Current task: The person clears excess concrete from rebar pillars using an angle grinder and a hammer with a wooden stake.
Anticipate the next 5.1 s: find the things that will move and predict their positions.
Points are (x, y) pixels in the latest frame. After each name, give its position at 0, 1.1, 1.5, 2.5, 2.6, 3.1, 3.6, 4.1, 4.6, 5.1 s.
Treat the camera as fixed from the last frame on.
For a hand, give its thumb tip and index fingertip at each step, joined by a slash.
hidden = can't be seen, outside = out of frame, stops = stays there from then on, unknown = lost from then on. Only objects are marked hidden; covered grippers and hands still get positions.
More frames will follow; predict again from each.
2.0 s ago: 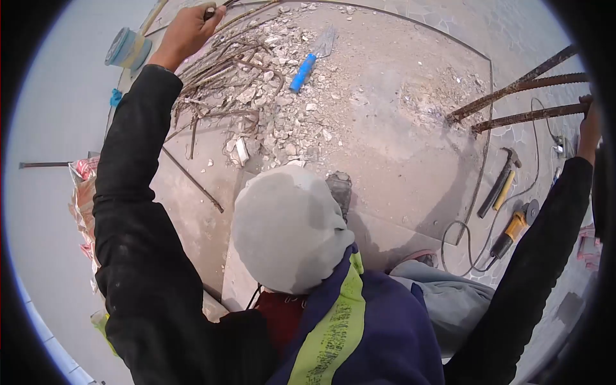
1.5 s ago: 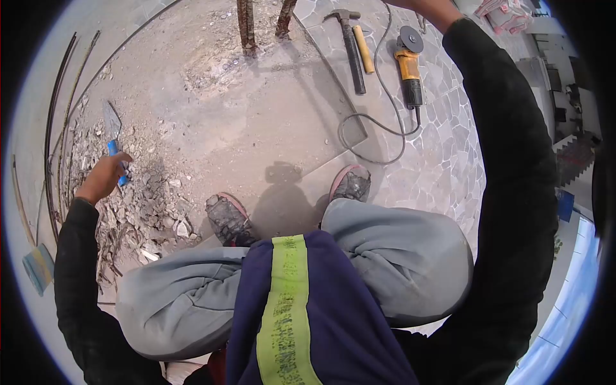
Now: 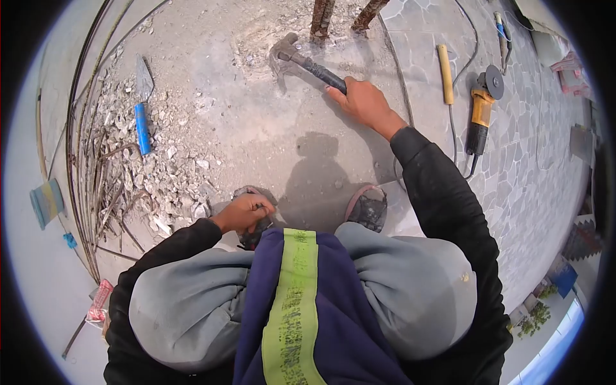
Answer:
claw hammer with black handle: (322, 74) (327, 89) (318, 77) (319, 107) (326, 114) (362, 153) (355, 143) (329, 117) (335, 85) (319, 76)
wooden stake: (446, 74) (446, 74) (446, 74) (447, 77) (452, 78) (291, 64) (270, 40) (280, 45) (280, 44) (279, 34)
left hand: (265, 212)/(270, 215) (260, 209)/(267, 208) (263, 209)/(268, 208) (453, 85)/(435, 70) (450, 92)/(436, 78) (276, 69)/(288, 55) (258, 43)/(262, 34) (268, 44)/(277, 36) (265, 42)/(275, 34) (266, 27)/(278, 23)
right hand: (326, 91)/(349, 95) (327, 90)/(345, 111) (313, 82)/(332, 102) (343, 152)/(340, 139) (343, 148)/(341, 136) (374, 171)/(386, 163) (382, 151)/(386, 147) (329, 132)/(353, 120) (329, 100)/(355, 90) (315, 87)/(347, 85)

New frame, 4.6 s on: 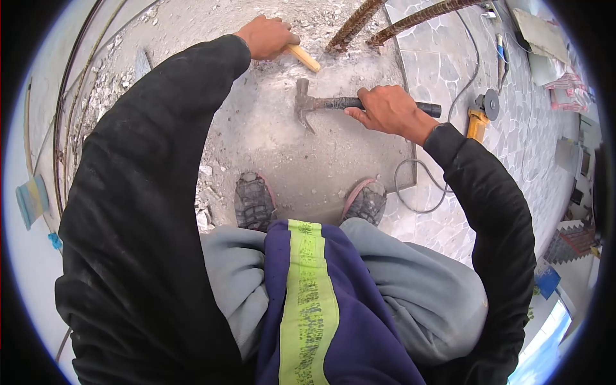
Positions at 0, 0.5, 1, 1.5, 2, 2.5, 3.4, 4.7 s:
claw hammer with black handle: (358, 104) (345, 95) (320, 134) (331, 123) (343, 93) (325, 126) (348, 130) (390, 113)
wooden stake: (298, 52) (298, 42) (297, 44) (298, 42) (300, 43) (301, 44) (297, 46) (302, 64)
left hand: (282, 48)/(293, 41) (285, 33)/(297, 30) (282, 38)/(295, 31) (284, 37)/(296, 32) (283, 36)/(297, 30) (284, 35)/(298, 29) (283, 42)/(295, 37) (289, 64)/(299, 55)
right hand: (348, 116)/(371, 108) (337, 103)/(365, 103) (317, 139)/(344, 127) (327, 135)/(354, 122) (338, 105)/(367, 103) (324, 135)/(354, 119) (342, 144)/(372, 135) (407, 115)/(409, 108)

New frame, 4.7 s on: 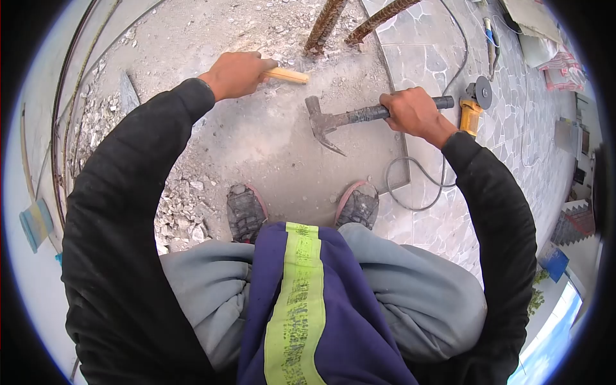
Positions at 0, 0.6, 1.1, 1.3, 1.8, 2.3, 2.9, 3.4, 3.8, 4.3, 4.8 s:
claw hammer with black handle: (373, 114) (370, 93) (361, 93) (358, 112) (326, 141) (311, 90) (313, 89) (282, 43) (243, 51) (257, 51) (235, 36)
wooden stake: (277, 73) (289, 72) (284, 71) (279, 67) (270, 57) (270, 53) (284, 55) (285, 66) (288, 72) (283, 69) (281, 69)
left hand: (264, 75)/(274, 64) (272, 79)/(282, 66) (266, 77)/(275, 66) (262, 70)/(271, 62) (254, 55)/(267, 48) (254, 51)/(269, 44) (266, 71)/(266, 67) (291, 68)/(300, 78) (297, 74)/(304, 83) (293, 72)/(300, 81) (289, 72)/(300, 81)
right hand: (391, 114)/(393, 107) (385, 96)/(385, 91) (380, 96)/(379, 88) (372, 107)/(371, 98) (341, 147)/(345, 135) (310, 107)/(344, 105) (311, 104)/(349, 114) (273, 54)/(318, 63) (247, 66)/(276, 53) (257, 58)/(276, 48) (240, 49)/(252, 30)

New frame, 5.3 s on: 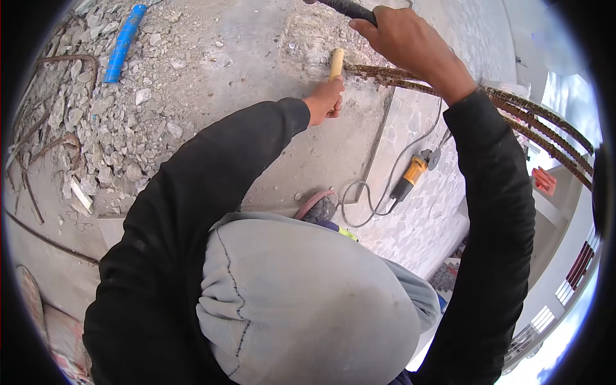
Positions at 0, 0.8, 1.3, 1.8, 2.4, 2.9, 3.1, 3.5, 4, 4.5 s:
claw hammer with black handle: (358, 12) (375, 50) (377, 193) (353, 163) (381, 159) (372, 144) (368, 159) (375, 153) (366, 141) (367, 143)
wooden stake: (336, 70) (338, 69) (344, 45) (381, 34) (354, 24) (381, 106) (367, 101) (368, 100) (371, 99) (367, 96)
left hand: (341, 79)/(343, 91) (341, 73)/(343, 85) (347, 46)/(339, 61) (384, 35)/(369, 24) (366, 25)/(352, 13) (375, 114)/(372, 99) (361, 108)/(360, 94) (363, 108)/(360, 95) (367, 109)/(361, 96) (363, 106)/(350, 97)
right hand: (359, 30)/(376, 33) (381, 66)/(402, 75) (377, 210)/(376, 221) (348, 173)/(342, 181) (377, 165)/(370, 175) (363, 141)/(357, 153) (358, 155)/(354, 167) (366, 147)/(361, 159) (357, 137)/(356, 148) (355, 142)/(356, 153)

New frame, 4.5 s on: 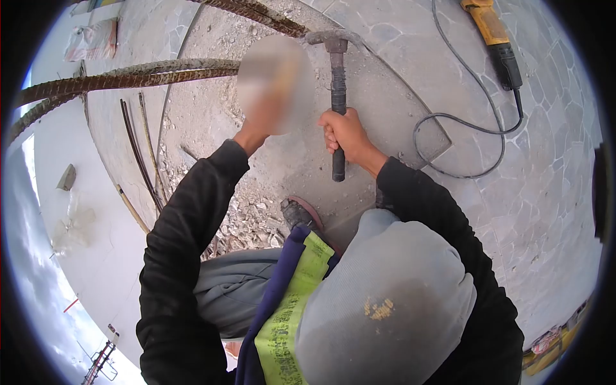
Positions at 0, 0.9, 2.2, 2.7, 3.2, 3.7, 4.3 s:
claw hammer with black handle: (339, 100) (341, 120) (353, 109) (330, 117) (330, 110) (336, 127) (338, 114)
left hand: (288, 92)/(283, 95) (283, 89)/(284, 99) (280, 96)/(277, 96) (277, 92)/(275, 95) (281, 90)/(278, 99) (276, 95)/(272, 100) (285, 87)/(285, 96)
right hand: (319, 121)/(331, 128) (325, 136)/(337, 141) (324, 133)/(336, 143) (301, 135)/(311, 143) (309, 128)/(317, 136) (318, 142)/(327, 149) (320, 135)/(329, 143)

